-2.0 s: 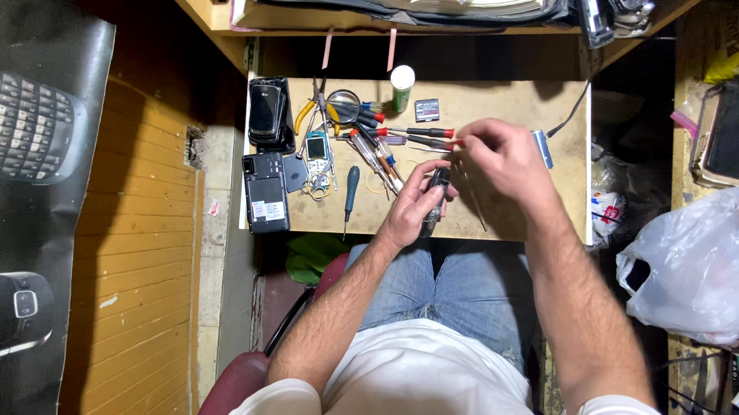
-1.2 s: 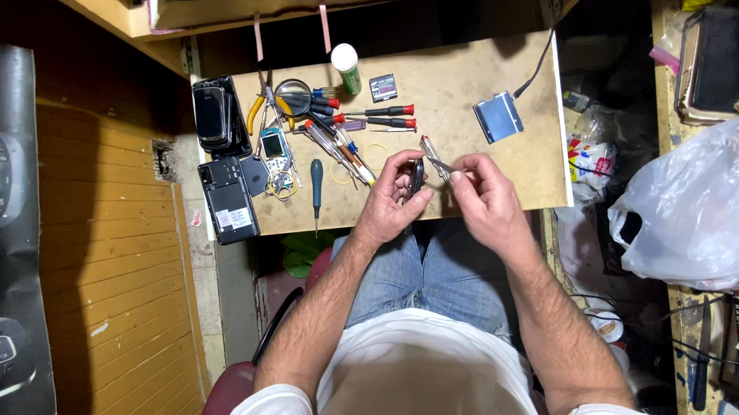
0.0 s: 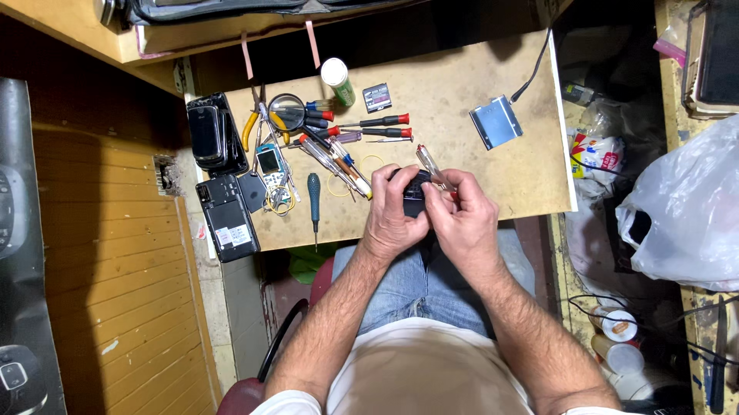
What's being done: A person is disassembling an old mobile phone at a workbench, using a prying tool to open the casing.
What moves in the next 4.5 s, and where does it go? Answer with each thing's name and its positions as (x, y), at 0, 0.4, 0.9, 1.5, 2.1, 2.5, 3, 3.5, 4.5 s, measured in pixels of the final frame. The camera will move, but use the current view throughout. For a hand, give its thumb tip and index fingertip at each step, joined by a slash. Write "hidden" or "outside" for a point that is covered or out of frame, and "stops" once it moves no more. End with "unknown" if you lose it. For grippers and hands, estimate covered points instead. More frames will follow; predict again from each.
red-handled metal prying tool: (445, 184) (445, 186) (446, 188) (436, 178) (433, 184) stops
left hand: (425, 189)/(416, 167) (424, 189)/(417, 167) (428, 191)/(427, 173) (430, 187)/(406, 161) (413, 176)/(410, 159) (402, 166)/(408, 155) (407, 168)/(411, 156) stops
right hand: (427, 185)/(435, 179) (425, 188)/(431, 180) (427, 186)/(433, 178) (441, 184)/(439, 180) (434, 189)/(429, 184) (434, 189)/(428, 183) (441, 187)/(435, 186) (443, 183)/(439, 181) (435, 193)/(447, 193)

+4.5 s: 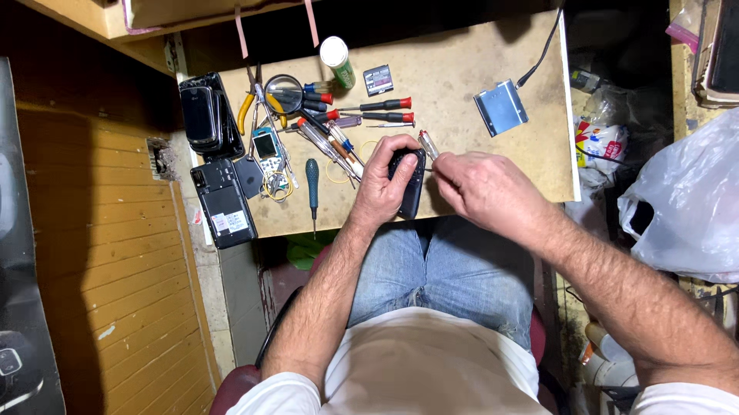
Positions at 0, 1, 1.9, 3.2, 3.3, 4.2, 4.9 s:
black keyboard mobile phone: (409, 183) (409, 184) (408, 184) (410, 181) (399, 163) (403, 162) (416, 163)
red-handled metal prying tool: (431, 171) (431, 171) (431, 175) (453, 130) (468, 100) (459, 179) (445, 195)
left hand: (413, 154)/(418, 142) (413, 154)/(418, 141) (417, 154)/(421, 142) (425, 148)/(427, 125) (409, 143)/(390, 95) (422, 207)/(396, 124) (393, 167)/(388, 114)
right hand: (436, 180)/(448, 180) (433, 175)/(448, 177) (441, 173)/(446, 188) (434, 132)/(437, 136) (446, 107)/(449, 110) (444, 182)/(445, 175) (427, 195)/(428, 184)

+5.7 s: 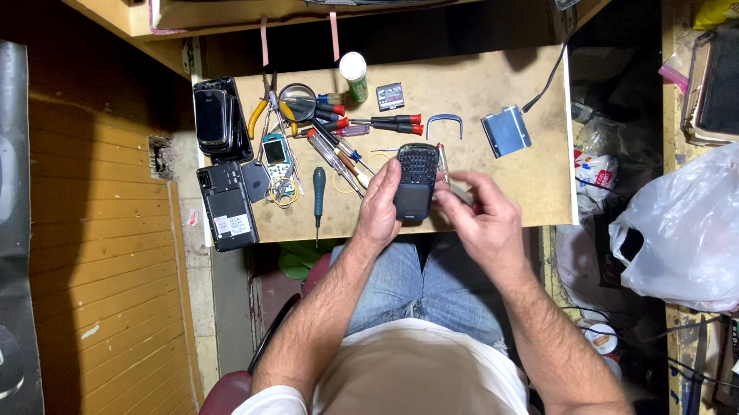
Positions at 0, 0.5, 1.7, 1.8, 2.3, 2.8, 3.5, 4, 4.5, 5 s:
red-handled metal prying tool: (460, 194) (449, 183) (448, 184) (448, 183) (444, 183) (444, 180) (447, 175) (442, 174) (453, 188) (445, 186)
left hand: (397, 160)/(420, 158) (405, 172)/(432, 163) (396, 175)/(418, 161) (398, 175)/(419, 159) (412, 179)/(427, 141) (412, 181)/(428, 144) (413, 185)/(426, 148) (415, 182)/(430, 149) (419, 187)/(426, 157) (416, 187)/(426, 160)
right hand: (437, 194)/(446, 173) (433, 181)/(447, 163) (430, 181)/(443, 169) (430, 182)/(442, 170) (417, 175)/(438, 162) (424, 177)/(435, 164) (426, 175)/(437, 166) (430, 172)/(439, 170) (429, 183)/(440, 163) (437, 180)/(431, 167)

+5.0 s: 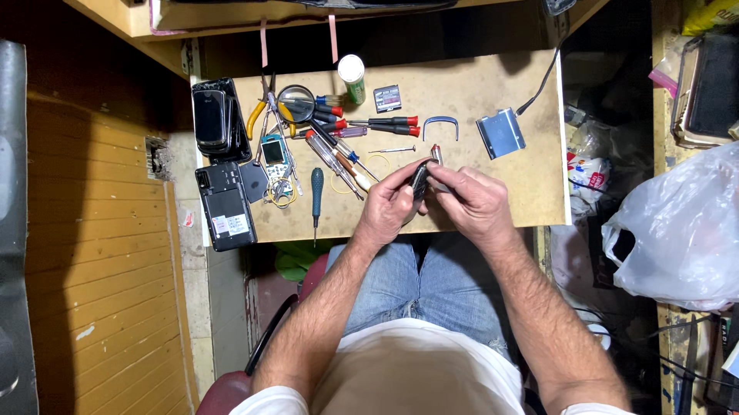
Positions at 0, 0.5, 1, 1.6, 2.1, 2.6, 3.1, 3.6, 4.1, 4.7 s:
red-handled metal prying tool: (442, 187) (440, 180) (433, 188) (451, 181) (446, 177) (443, 178) (444, 178) (450, 184) (448, 180) (464, 170)
left hand: (414, 187)/(423, 161) (412, 189)/(425, 165) (408, 185)/(427, 164) (394, 179)/(426, 175) (395, 180)/(425, 172) (399, 181)/(420, 174) (405, 184)/(428, 184) (409, 184)/(436, 185) (409, 187)/(430, 175) (395, 173)/(420, 166)
right hand: (434, 181)/(429, 167) (439, 182)/(430, 166) (427, 191)/(426, 171) (453, 187)/(450, 186) (448, 179)/(444, 178) (446, 183)/(443, 178) (447, 183)/(446, 182) (454, 180)/(457, 187) (446, 185)/(450, 185) (468, 179)/(464, 173)

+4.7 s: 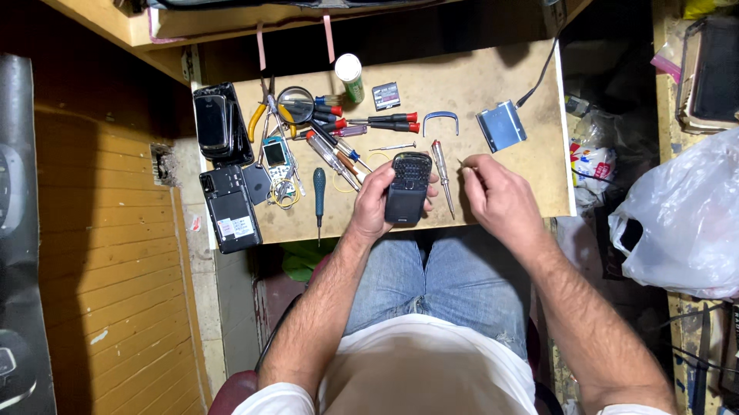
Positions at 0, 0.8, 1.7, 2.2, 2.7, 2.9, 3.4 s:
black keyboard mobile phone: (408, 189) (403, 184) (387, 184) stops
red-handled metal prying tool: (463, 164) (440, 202) (404, 213) (408, 211) (400, 213) stops
left hand: (394, 169)/(418, 161) (381, 162)/(393, 152) (376, 155)/(410, 155) (377, 157)/(404, 159) (367, 156)/(408, 156) (368, 156)/(411, 158) (362, 153)/(412, 156)
right hand: (467, 172)/(463, 166) (425, 201)/(423, 196) (395, 218)/(389, 197) (398, 217)/(392, 196) (390, 218)/(386, 197) stops

